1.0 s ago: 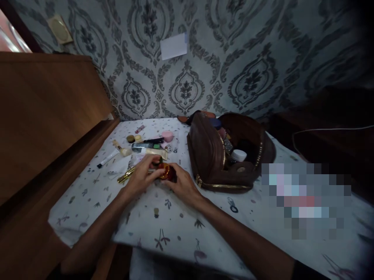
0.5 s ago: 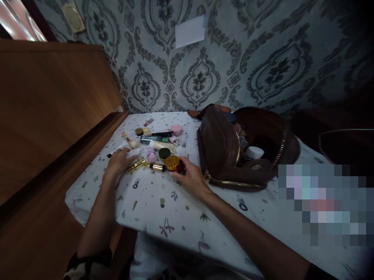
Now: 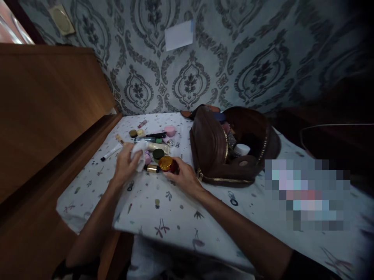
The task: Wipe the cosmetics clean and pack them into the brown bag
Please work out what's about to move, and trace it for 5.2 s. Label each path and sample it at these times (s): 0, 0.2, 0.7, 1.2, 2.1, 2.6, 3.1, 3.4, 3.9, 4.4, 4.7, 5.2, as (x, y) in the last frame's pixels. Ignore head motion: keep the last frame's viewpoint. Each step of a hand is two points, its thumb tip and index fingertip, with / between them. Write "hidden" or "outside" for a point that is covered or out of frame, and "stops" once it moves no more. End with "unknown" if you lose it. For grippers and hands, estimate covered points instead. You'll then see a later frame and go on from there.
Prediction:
red jar with gold lid: (168, 165) (175, 172) (174, 166) (177, 165) (174, 161) (174, 162) (176, 163) (174, 162) stops
white wipe: (139, 152) (176, 164) (174, 150) (175, 156) (170, 153) (174, 154) (173, 155) (171, 154) (170, 152) (166, 156) (163, 154) (168, 157)
left hand: (139, 151)/(139, 152) (171, 167)/(172, 160) (173, 151)/(172, 157) (172, 159)/(178, 150) (167, 155)/(173, 149) (169, 157)/(174, 148) (178, 169)/(172, 145) (177, 169)/(171, 145) (171, 159)/(171, 145) (167, 153)/(170, 150) (165, 152)/(168, 149) (167, 153)/(172, 149)
right hand: (164, 173)/(166, 161) (166, 173)/(165, 164) (164, 172)/(168, 161) (166, 170)/(170, 160) (168, 167)/(172, 155) (177, 156)/(173, 152) (181, 156)/(177, 154) (180, 152)/(176, 155) (179, 152)/(177, 157) stops

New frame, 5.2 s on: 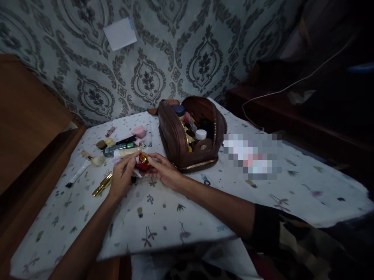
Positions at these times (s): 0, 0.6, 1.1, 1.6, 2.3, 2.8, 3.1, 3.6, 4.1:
left hand: (136, 158)/(141, 152) (139, 162)/(139, 154) (140, 163)/(142, 154) (148, 167)/(139, 152) (148, 167)/(144, 155) (142, 163)/(142, 155) (148, 167)/(141, 153) (146, 165)/(145, 155) (148, 168)/(142, 152)

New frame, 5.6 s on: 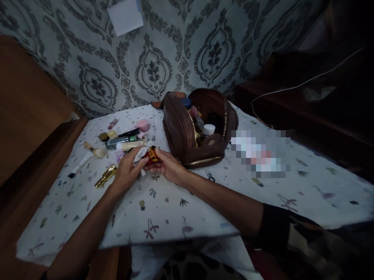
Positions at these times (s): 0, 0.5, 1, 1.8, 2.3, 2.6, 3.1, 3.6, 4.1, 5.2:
red jar with gold lid: (151, 156) (152, 158) (150, 156) (151, 155) (149, 154) (151, 154) (148, 156) (149, 164) (155, 164) (150, 158)
white wipe: (140, 156) (147, 155) (141, 155) (142, 155) (138, 155) (140, 157) (144, 154) (145, 157) (150, 163) (142, 155)
left hand: (148, 157)/(148, 149) (144, 158)/(150, 146) (141, 157)/(145, 153) (141, 157)/(145, 154) (138, 154)/(142, 149) (139, 154)/(144, 149) (142, 155)/(146, 149) (143, 157)/(150, 151) (149, 164)/(156, 159) (143, 156)/(144, 155)
right hand: (153, 148)/(148, 154) (153, 146)/(149, 152) (150, 150)/(150, 150) (152, 145)/(150, 151) (152, 149)/(150, 151) (149, 150)/(149, 153) (146, 163)/(147, 149) (143, 175)/(144, 159) (145, 172)/(147, 164) (148, 159)/(148, 152)

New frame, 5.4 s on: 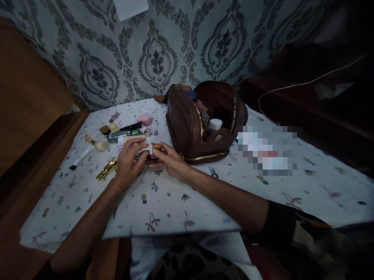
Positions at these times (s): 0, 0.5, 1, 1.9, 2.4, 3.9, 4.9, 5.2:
white wipe: (146, 149) (146, 147) (142, 148) (147, 147) (143, 146) (138, 147) (143, 145) (145, 146)
left hand: (147, 151)/(149, 148) (147, 151)/(148, 146) (145, 149)/(146, 145) (151, 153)/(148, 152) (146, 150)/(145, 144) (143, 145)/(145, 137) (148, 150)/(150, 138) (146, 150)/(150, 139)
right hand: (152, 149)/(152, 147) (155, 139)/(151, 146) (154, 145)/(151, 149) (155, 140)/(152, 147) (155, 139)/(151, 145) (154, 146)/(153, 137) (157, 141)/(154, 147) (159, 145)/(160, 149)

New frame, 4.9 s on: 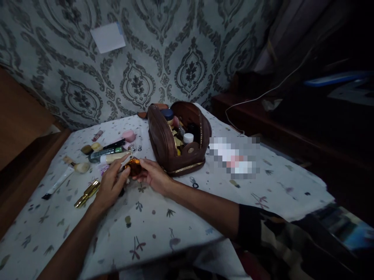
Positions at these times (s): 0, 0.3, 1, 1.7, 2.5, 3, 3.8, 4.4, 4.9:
left hand: (129, 168)/(132, 155) (127, 168)/(131, 156) (134, 173)/(132, 154) (129, 169)/(131, 157) (128, 172)/(136, 160) (126, 169)/(131, 159) (129, 170)/(130, 169) (130, 170)/(129, 157) (137, 177)/(132, 154)
right hand: (137, 157)/(136, 163) (138, 162)/(142, 165) (138, 157)/(135, 164) (141, 160)/(140, 163) (141, 158)/(135, 161) (136, 162)/(134, 162) (131, 165)/(135, 160) (137, 156)/(131, 164) (132, 167)/(129, 178)

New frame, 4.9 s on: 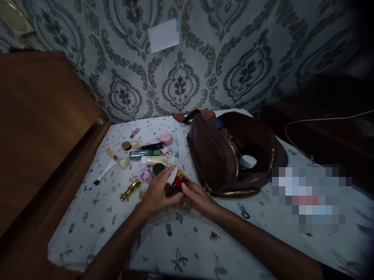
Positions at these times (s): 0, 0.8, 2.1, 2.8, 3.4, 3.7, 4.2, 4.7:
red jar with gold lid: (178, 181) (183, 177) (221, 132) (224, 135) (224, 135) hidden hidden hidden
white wipe: (172, 176) (163, 182) (177, 189) (175, 189) (181, 191) (183, 191) (174, 181) (143, 165)
round pink jar: (166, 139) (166, 139) (166, 139) (166, 139) (166, 139) (163, 138) (167, 138) (166, 161)
left hand: (181, 192)/(178, 166) (173, 182)/(173, 180) (178, 193)/(178, 187) (179, 191)/(178, 194) (180, 193)/(177, 198) (178, 195)/(177, 197) (169, 187)/(169, 183) (143, 162)/(146, 160)
right hand: (181, 183)/(172, 189) (179, 188)/(182, 166) (225, 141)/(225, 131) (183, 183)/(179, 187) (168, 144)/(169, 134) (163, 141)/(165, 132) (164, 140)/(171, 132) (169, 160)/(170, 152)

